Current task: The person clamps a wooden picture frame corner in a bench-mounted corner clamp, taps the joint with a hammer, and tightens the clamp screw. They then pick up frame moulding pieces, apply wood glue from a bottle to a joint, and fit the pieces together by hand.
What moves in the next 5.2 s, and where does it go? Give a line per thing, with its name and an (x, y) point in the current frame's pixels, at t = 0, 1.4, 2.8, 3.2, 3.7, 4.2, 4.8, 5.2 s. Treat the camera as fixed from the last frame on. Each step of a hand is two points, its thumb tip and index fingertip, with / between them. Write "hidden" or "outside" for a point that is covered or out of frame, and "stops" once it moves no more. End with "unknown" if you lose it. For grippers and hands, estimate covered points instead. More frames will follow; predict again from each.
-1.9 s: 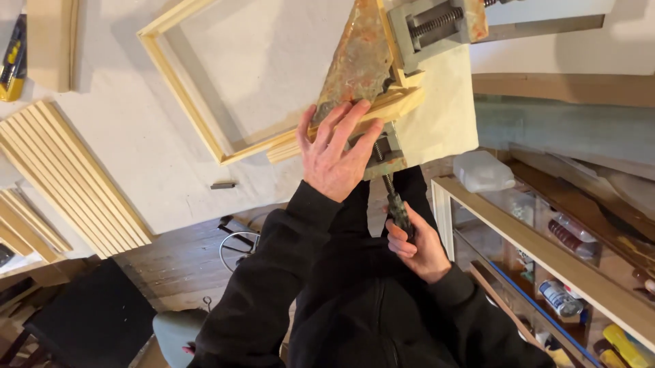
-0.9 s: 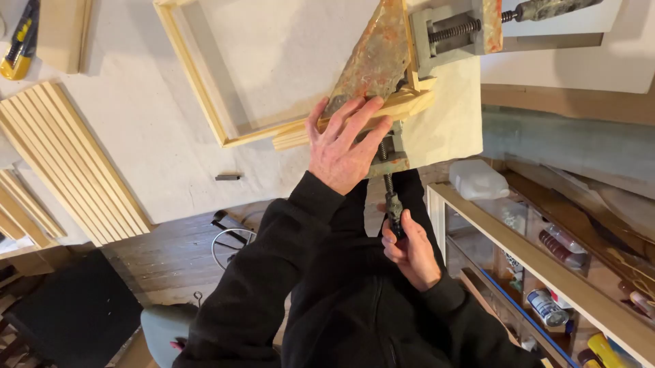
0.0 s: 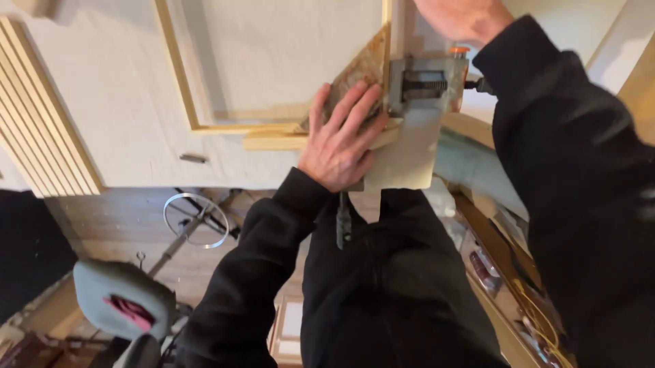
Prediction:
black clamp screw handle: (344, 223) (344, 223) (344, 223) (344, 223) (344, 223) (348, 220) (353, 216) (371, 230)
black clamp screw handle: (486, 86) (501, 85) (508, 81) (506, 78) (490, 73) (527, 56) (527, 56) hidden
short pine moulding piece: (307, 141) (307, 141) (307, 141) (307, 141) (307, 141) (307, 141) (307, 141) (364, 128)
left hand: (371, 159)/(383, 121) (367, 154)/(380, 121) (365, 150)/(375, 121) (365, 152)/(378, 120) (365, 149)/(377, 119) (370, 142)/(380, 111) (367, 132)/(382, 98) (343, 128)/(365, 86)
right hand: outside/(416, 2) (505, 91)/(500, 85) (501, 83)/(497, 79) (490, 84)/(495, 81) (478, 77)/(491, 74) (503, 128)/(501, 121) (338, 206)/(362, 209) (325, 157)/(384, 124)

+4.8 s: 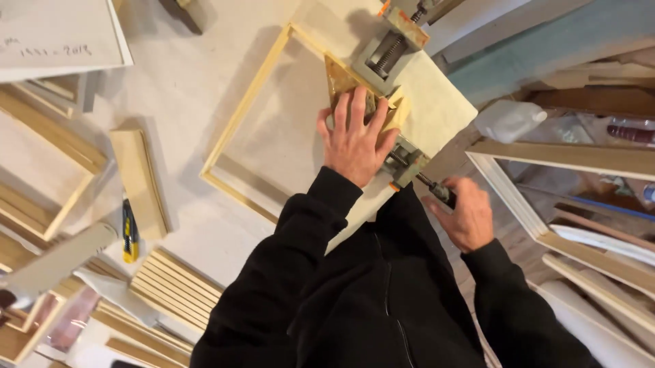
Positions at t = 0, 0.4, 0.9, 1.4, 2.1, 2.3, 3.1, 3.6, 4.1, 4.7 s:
black clamp screw handle: (445, 195) (465, 199) stops
short pine moulding piece: (395, 114) (384, 131) (371, 155) (366, 158) (360, 160) (360, 159) (358, 160) (370, 153) (376, 153) (374, 156)
left hand: (395, 128)/(383, 97) (371, 143)/(360, 105) (331, 185)/(335, 171) (331, 182)/(334, 167) (326, 185)/(328, 169) (324, 186)/(326, 170) (325, 185)/(322, 162) (369, 161)/(390, 122) (373, 159)/(390, 122) (370, 166)/(386, 128)
right hand: (427, 196)/(449, 183) (379, 171)/(398, 115) (383, 172)/(401, 115) (386, 172)/(396, 127) (384, 172)/(393, 129) (383, 172)/(392, 129) (391, 114)/(402, 108) (394, 112)/(401, 110) (416, 123)/(405, 115) (432, 220)/(438, 209)

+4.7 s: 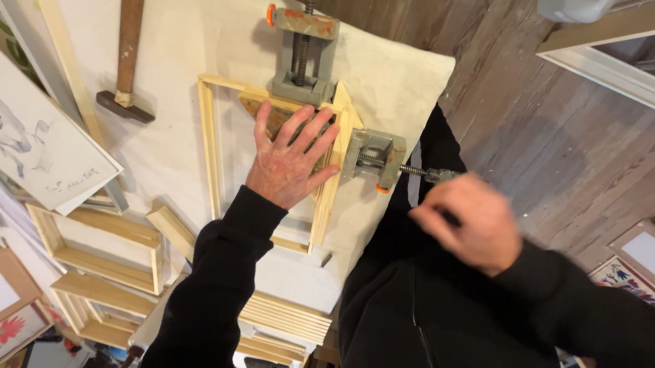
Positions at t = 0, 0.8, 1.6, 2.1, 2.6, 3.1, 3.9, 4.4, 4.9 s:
black clamp screw handle: (444, 177) (444, 177) (439, 188) (430, 182) (422, 165) (396, 213) stops
short pine moulding piece: (337, 158) (334, 169) (316, 167) stops
left hand: (338, 168)/(336, 127) (335, 172)/(333, 130) (337, 165)/(333, 124) (330, 165)/(327, 124) (325, 152)/(314, 118) (304, 121)/(285, 95) (374, 269)/(339, 215) outside/(329, 317) (341, 288)/(319, 291)
right hand: (413, 213)/(420, 199) (330, 207)/(336, 189) (447, 189)/(439, 178) (436, 181)/(433, 188) (414, 184)/(430, 177) (410, 212)/(412, 176) (413, 286)/(334, 275) outside/(343, 366) (368, 274)/(374, 260)

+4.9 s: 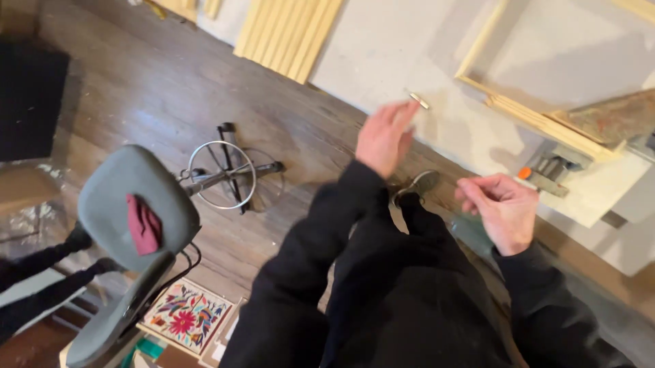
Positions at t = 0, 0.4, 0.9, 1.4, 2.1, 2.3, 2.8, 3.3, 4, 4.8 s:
small metal strip of nails: (420, 100) (449, 118) (419, 168) (411, 171) (409, 182) (416, 186) (408, 190) (412, 199) (411, 207) (420, 215)
left hand: (409, 133)/(417, 106) (444, 121)/(450, 113) (419, 173)/(428, 158) (414, 178)/(425, 177) (413, 185)/(423, 183) (419, 189)/(429, 189) (410, 192)/(422, 186) (415, 196)/(430, 194) (417, 212)/(427, 204) (428, 226)/(431, 218)
right hand: (471, 182)/(466, 182) (472, 174)/(474, 157) (435, 174)/(436, 155) (429, 183)/(429, 167) (430, 187)/(430, 179) (441, 190)/(440, 187) (451, 193)/(455, 189) (433, 199)/(428, 188) (450, 206)/(451, 194) (448, 225)/(446, 213)

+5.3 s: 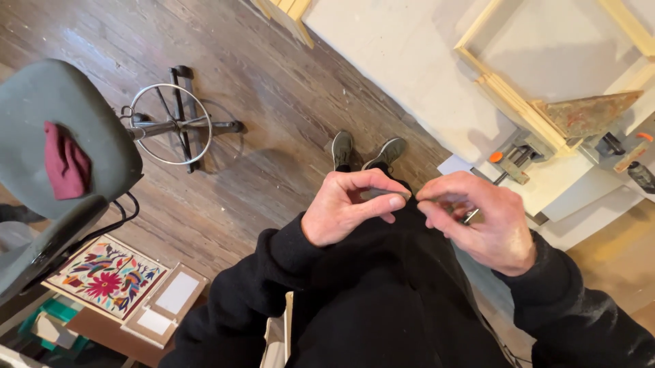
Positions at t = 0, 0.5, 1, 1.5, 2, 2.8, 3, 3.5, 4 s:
small metal strip of nails: (383, 193) (392, 197) (395, 203) (384, 185) (388, 188) (386, 187) (390, 191) (404, 97) (413, 35)
left hand: (397, 198)/(405, 191) (400, 207)/(404, 197) (404, 214)/(409, 211) (394, 192)/(404, 187) (398, 196)/(406, 194) (396, 193)/(406, 190) (401, 198)/(410, 197) (423, 143)/(428, 139) (417, 59)/(422, 47)
right hand: (427, 207)/(427, 194) (420, 208)/(418, 198) (417, 222)/(424, 207) (424, 206)/(424, 188) (415, 203)/(413, 184) (413, 198)/(411, 182) (417, 203)/(417, 185) (490, 175)/(482, 173) (509, 210)/(503, 209)

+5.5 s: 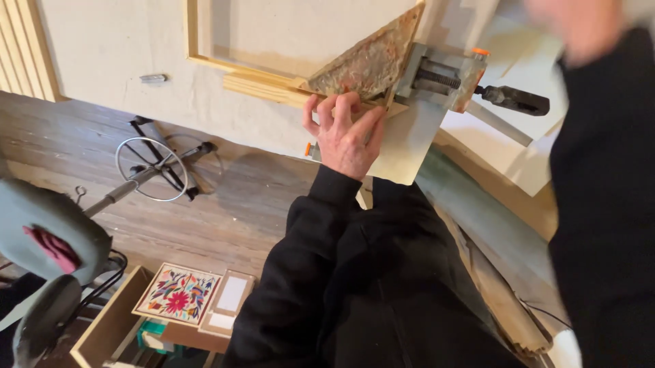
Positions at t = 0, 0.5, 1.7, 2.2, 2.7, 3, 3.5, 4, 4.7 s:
wooden-handled hammer: hidden (413, 81) (488, 146) (420, 160) (411, 161) (414, 158) (455, 187) (449, 165) (516, 176)
left hand: (379, 115)/(379, 110) (380, 122)/(379, 116) (379, 122)/(378, 120) (377, 120)/(372, 121) (375, 123)/(372, 121) (377, 124)/(372, 120) (387, 130)/(372, 64) (385, 120)/(378, 63) (385, 117)/(377, 60)
right hand: (469, 38)/(494, 41) (400, 111)/(416, 112) (472, 195)/(480, 186) (432, 222)/(439, 187) (426, 220)/(432, 187) (427, 220)/(435, 185) (455, 253)/(462, 243) (439, 232)/(447, 225) (459, 227)/(470, 221)

